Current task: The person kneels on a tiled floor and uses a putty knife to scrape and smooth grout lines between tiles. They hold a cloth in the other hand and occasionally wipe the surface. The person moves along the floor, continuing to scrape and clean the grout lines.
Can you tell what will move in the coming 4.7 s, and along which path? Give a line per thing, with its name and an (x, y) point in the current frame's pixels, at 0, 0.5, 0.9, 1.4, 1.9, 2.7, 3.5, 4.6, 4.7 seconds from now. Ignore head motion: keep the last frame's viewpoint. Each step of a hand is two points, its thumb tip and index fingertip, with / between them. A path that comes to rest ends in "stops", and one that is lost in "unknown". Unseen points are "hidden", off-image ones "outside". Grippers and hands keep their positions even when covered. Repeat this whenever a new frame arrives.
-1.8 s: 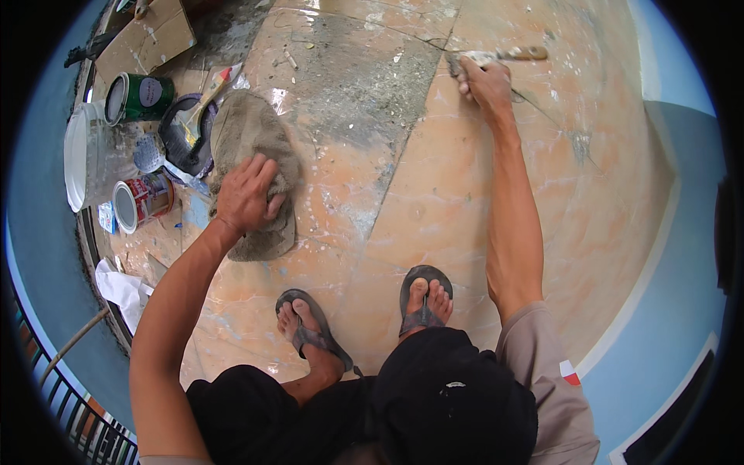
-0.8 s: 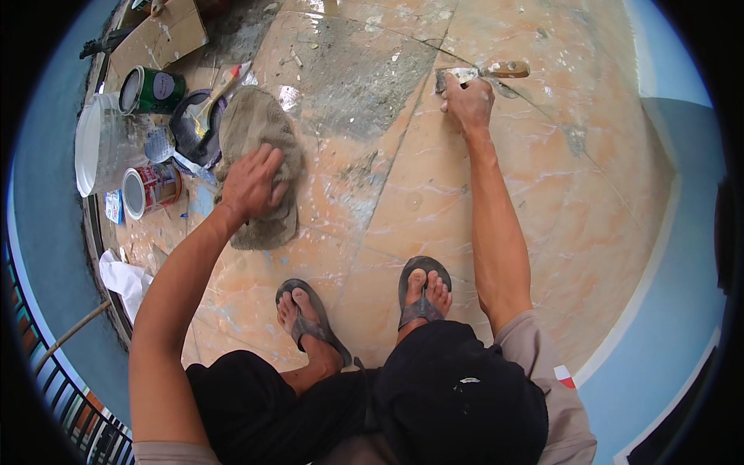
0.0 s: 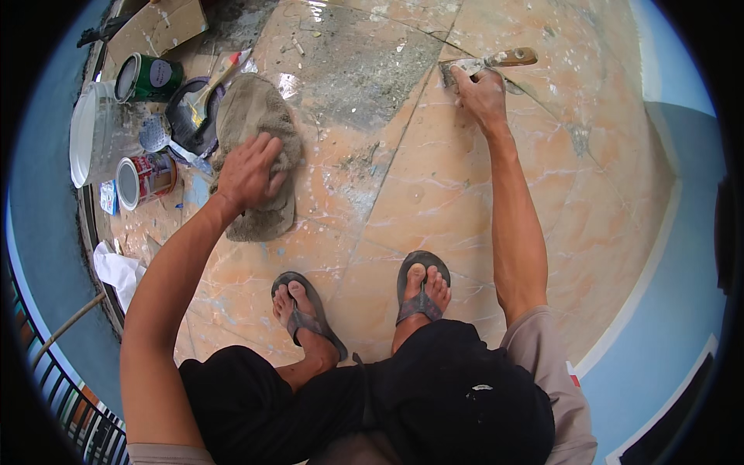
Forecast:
paint-stained putty knife with wooden handle: (487, 63) (431, 180) (410, 155) (313, 205) (320, 134) (308, 162) (452, 210) (415, 196) (421, 208)
gray-brown cloth: (258, 157) (260, 156) (252, 161) (242, 161) (243, 167) (249, 166) (254, 163) stops
left hand: (277, 175)/(273, 151) (278, 175)/(275, 150) (252, 153)/(241, 137) (201, 140)/(205, 135) (259, 158)/(252, 144) (249, 140)/(236, 127) (266, 175)/(245, 152) (273, 167)/(248, 149) (274, 167)/(249, 148)
right hand: (452, 76)/(454, 91) (394, 171)/(392, 181) (372, 148)/(367, 159) (274, 187)/(268, 176) (283, 153)/(288, 169) (326, 167)/(299, 146) (453, 225)/(454, 201) (425, 212)/(417, 189) (429, 223)/(422, 201)

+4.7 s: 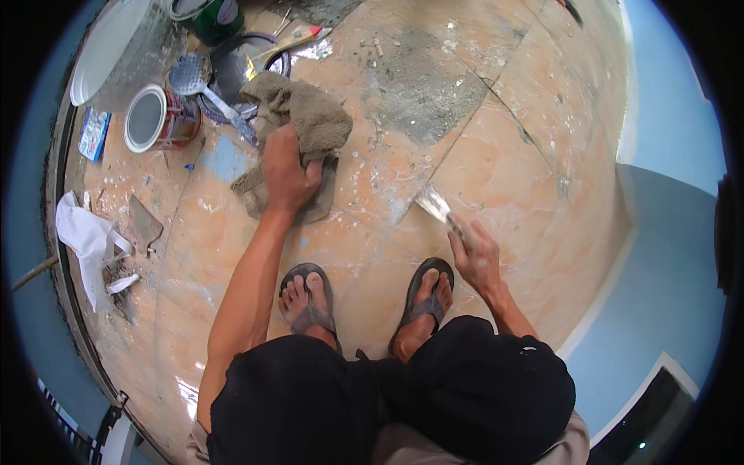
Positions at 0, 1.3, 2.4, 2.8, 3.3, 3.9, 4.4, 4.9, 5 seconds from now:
paint-stained putty knife with wooden handle: (446, 216) (380, 156) (570, 200) (579, 219) (573, 205) stops
gray-brown cloth: (298, 137) (303, 126) (295, 89) (356, 97) (349, 104) (348, 104) (343, 104) (403, 79) (433, 86)
left hand: (315, 148)/(299, 121) (250, 102)/(283, 84) (274, 85)/(271, 54) (360, 100)/(356, 66) (356, 99)/(352, 63) (353, 98)/(351, 62) (348, 99)/(344, 63) (405, 63)/(397, 39) (431, 69)/(426, 42)
right hand: (451, 231)/(449, 211) (401, 173)/(367, 152) (583, 204)/(582, 201) (576, 216)/(578, 217) (561, 198)/(560, 198) stops

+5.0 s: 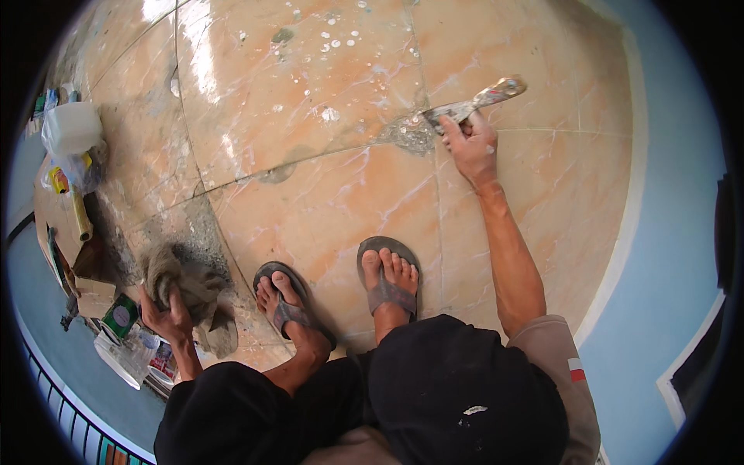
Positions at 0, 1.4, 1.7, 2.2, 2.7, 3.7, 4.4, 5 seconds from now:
paint-stained putty knife with wooden handle: (473, 103) (449, 110) (475, 96) (468, 87) (451, 88) (428, 85) (416, 89) (414, 119)
gray-brown cloth: (183, 287) (204, 235) stops
left hand: (170, 284)/(151, 271) (305, 202)/(290, 144) (328, 208)/(302, 143) (329, 211)/(300, 144) unknown
right hand: (444, 118)/(446, 116) (423, 126)/(425, 124) (432, 114)/(433, 113) (427, 98)/(429, 104) (418, 95)/(420, 99) (395, 103)/(400, 105) (379, 113)/(383, 112) (386, 131)/(389, 134)

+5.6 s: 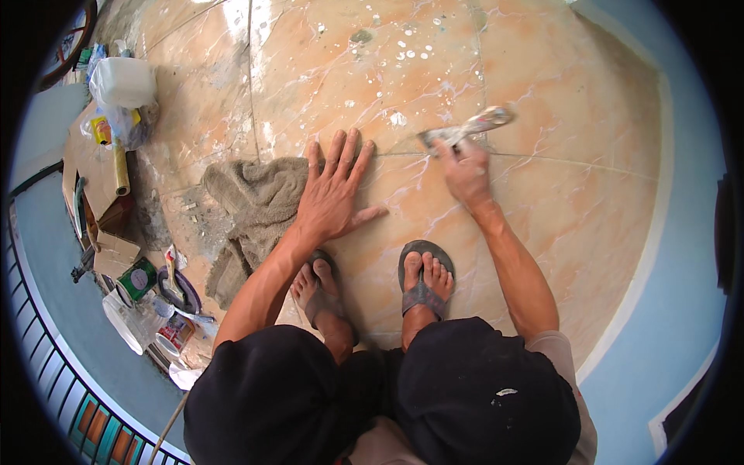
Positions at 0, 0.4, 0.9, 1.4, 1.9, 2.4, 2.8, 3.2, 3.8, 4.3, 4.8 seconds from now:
paint-stained putty knife with wooden handle: (466, 129) (461, 117) (492, 114) (488, 113) (476, 107) (459, 96) (456, 95) (469, 95) (434, 122) (451, 113) (497, 98)
right hand: (439, 137)/(444, 142) (425, 135)/(426, 135) (455, 124)/(457, 123) (463, 117)/(465, 119) (457, 112)/(460, 115) (444, 107)/(448, 108) (435, 104)/(438, 106) (434, 111)/(437, 112) (427, 133)/(426, 129) (438, 129)/(444, 128) (473, 116)/(472, 115)

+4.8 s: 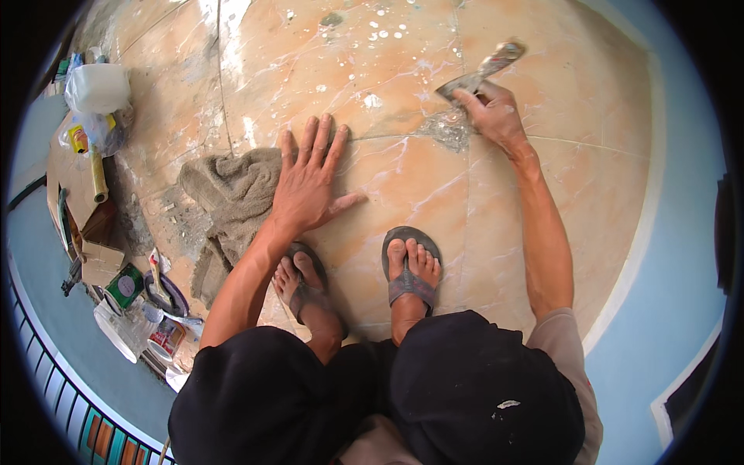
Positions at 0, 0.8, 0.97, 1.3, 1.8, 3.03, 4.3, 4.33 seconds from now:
paint-stained putty knife with wooden handle: (479, 76) (488, 90) (491, 86) (477, 81) (472, 79) (471, 89) (516, 102) (512, 106)
right hand: (454, 96)/(453, 94) (473, 113)/(469, 116) (475, 111)/(475, 114) (468, 108)/(460, 104) (464, 107)/(459, 104) (461, 116)/(459, 111) (483, 122)/(481, 121) (484, 122)/(482, 121)

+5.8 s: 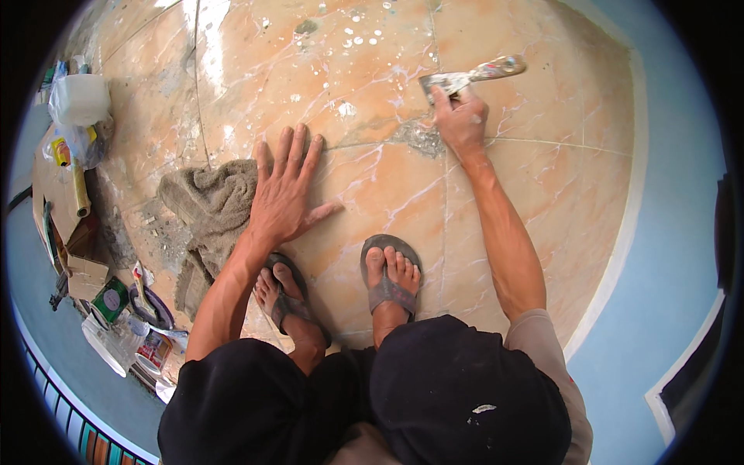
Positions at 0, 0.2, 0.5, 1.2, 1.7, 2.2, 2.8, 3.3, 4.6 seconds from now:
paint-stained putty knife with wooden handle: (471, 76) (480, 70) (450, 71) (445, 75) (453, 82) (444, 70) (451, 71) (440, 100) (481, 32)
right hand: (436, 88)/(440, 89) (435, 81)/(441, 83) (425, 81)/(430, 81) (417, 86)/(423, 85) (428, 91)/(434, 94) (413, 84)/(417, 85) (414, 87)/(419, 87) (420, 103)/(425, 101) (443, 49)/(445, 49)

